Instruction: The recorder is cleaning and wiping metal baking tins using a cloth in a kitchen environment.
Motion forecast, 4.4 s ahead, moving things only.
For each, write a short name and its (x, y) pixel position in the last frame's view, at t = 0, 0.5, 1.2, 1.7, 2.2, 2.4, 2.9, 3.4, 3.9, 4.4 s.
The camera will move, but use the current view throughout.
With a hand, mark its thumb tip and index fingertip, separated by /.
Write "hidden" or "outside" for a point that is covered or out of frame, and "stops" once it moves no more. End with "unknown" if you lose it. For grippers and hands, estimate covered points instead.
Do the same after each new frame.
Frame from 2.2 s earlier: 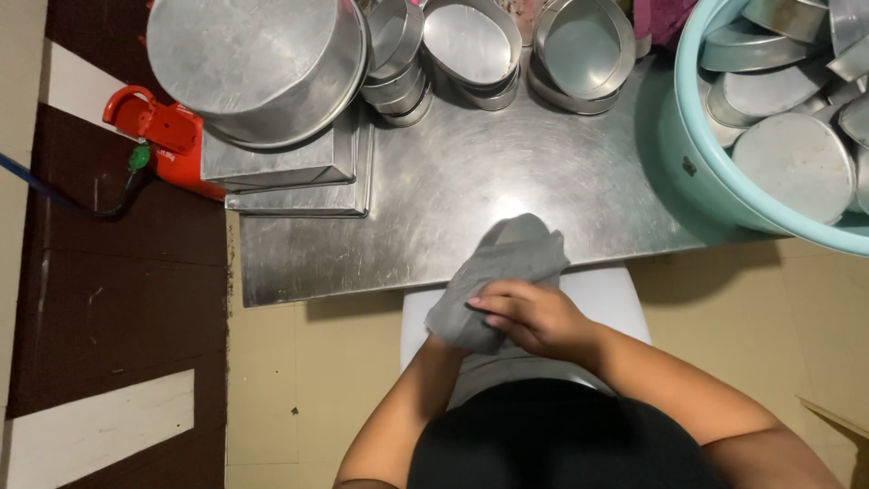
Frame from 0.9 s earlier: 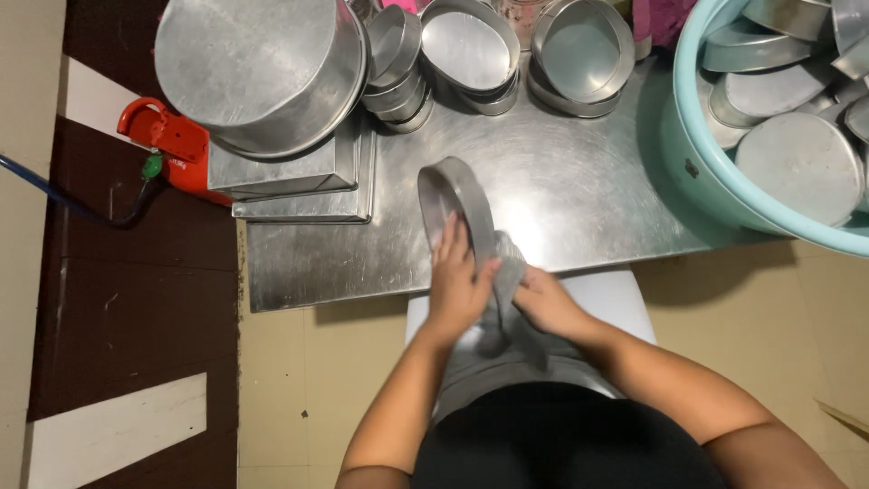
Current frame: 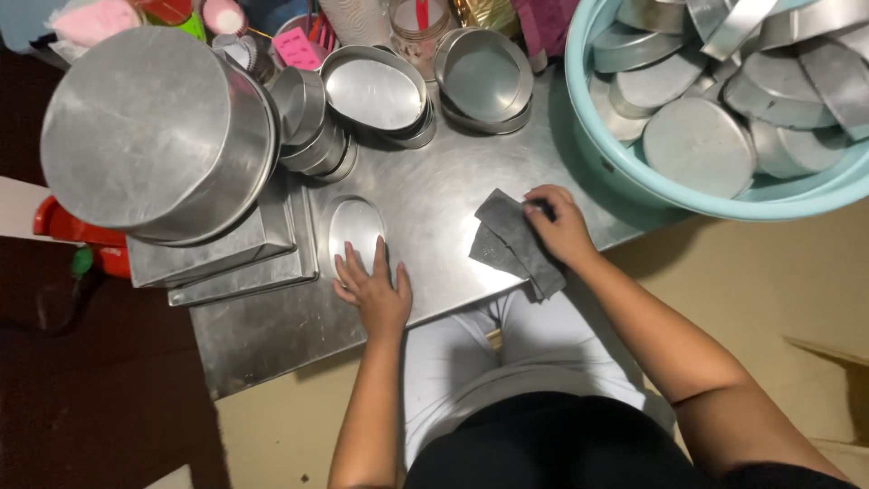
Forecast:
gray cloth: (515, 242) (528, 254) (528, 254) (528, 254) (528, 254) (528, 254) (528, 254) (568, 211) (577, 211) (600, 223)
oval metal tin: hidden (723, 9) (726, 38) (637, 90) (545, 145) (508, 167) (447, 247) (448, 241) (439, 152) (472, 255)
oval metal tin: hidden (707, 19) (715, 44) (637, 98) (549, 161) (510, 188) (448, 255) (449, 251) (479, 162) (479, 162)
left hand: (401, 266)/(380, 241) (397, 272)/(381, 244) (399, 269)/(383, 241) (398, 265)/(380, 238) (398, 269)/(381, 239) (404, 266)/(376, 236) (440, 289)/(417, 264) (437, 278)/(416, 265) (439, 200)/(428, 195) (462, 295)/(444, 283)
right hand: (533, 209)/(535, 194) (705, 65)/(726, 20) (711, 78)/(739, 32) (710, 51)/(737, 33) (718, 73)/(720, 61) (582, 195)/(589, 166) (502, 238)/(495, 223) (555, 209)/(564, 202) (560, 209)/(564, 204) (595, 199)/(582, 198)

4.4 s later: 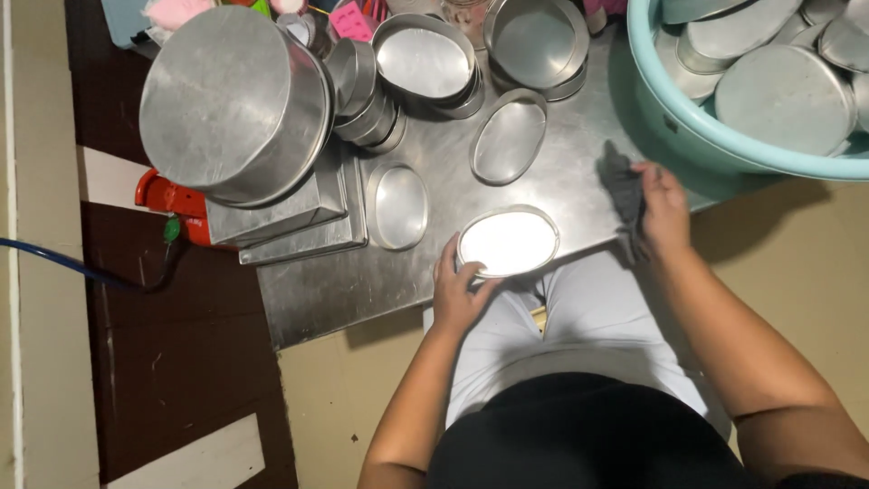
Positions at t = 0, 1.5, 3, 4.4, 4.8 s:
gray cloth: (623, 194) (540, 239) (546, 242) (514, 271) (506, 273)
left hand: (499, 282)/(481, 270) (513, 285)/(464, 235) (473, 261)/(470, 232) (477, 263)/(476, 231) (482, 259)/(473, 231)
right hand: (638, 178)/(624, 178) (542, 270)/(538, 271) (554, 277)/(541, 266) (531, 291)/(516, 283) (508, 287)/(501, 276)

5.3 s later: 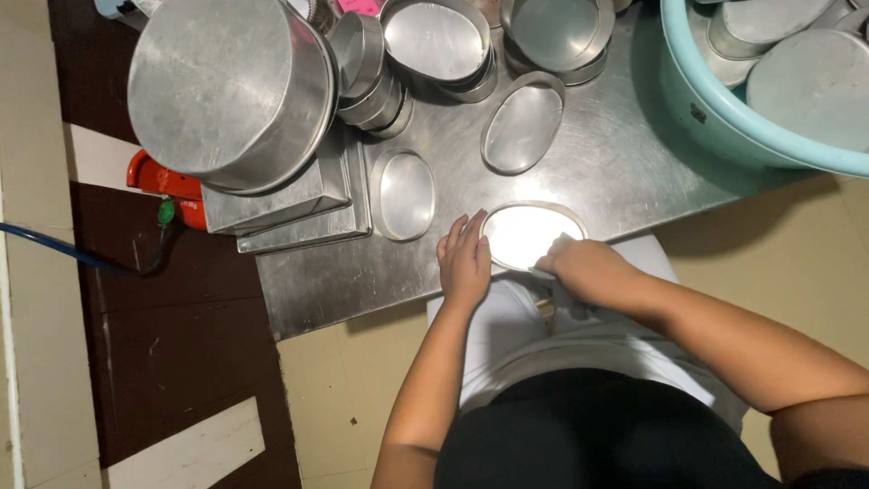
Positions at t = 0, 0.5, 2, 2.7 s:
gray cloth: (561, 254) (494, 221) (511, 265) (498, 252)
oval metal tin: (532, 238) (524, 232) (509, 255) (517, 229)
right hand: (560, 275)/(544, 267) (501, 292)/(480, 240) (497, 306)/(486, 261) (497, 302)/(485, 260)

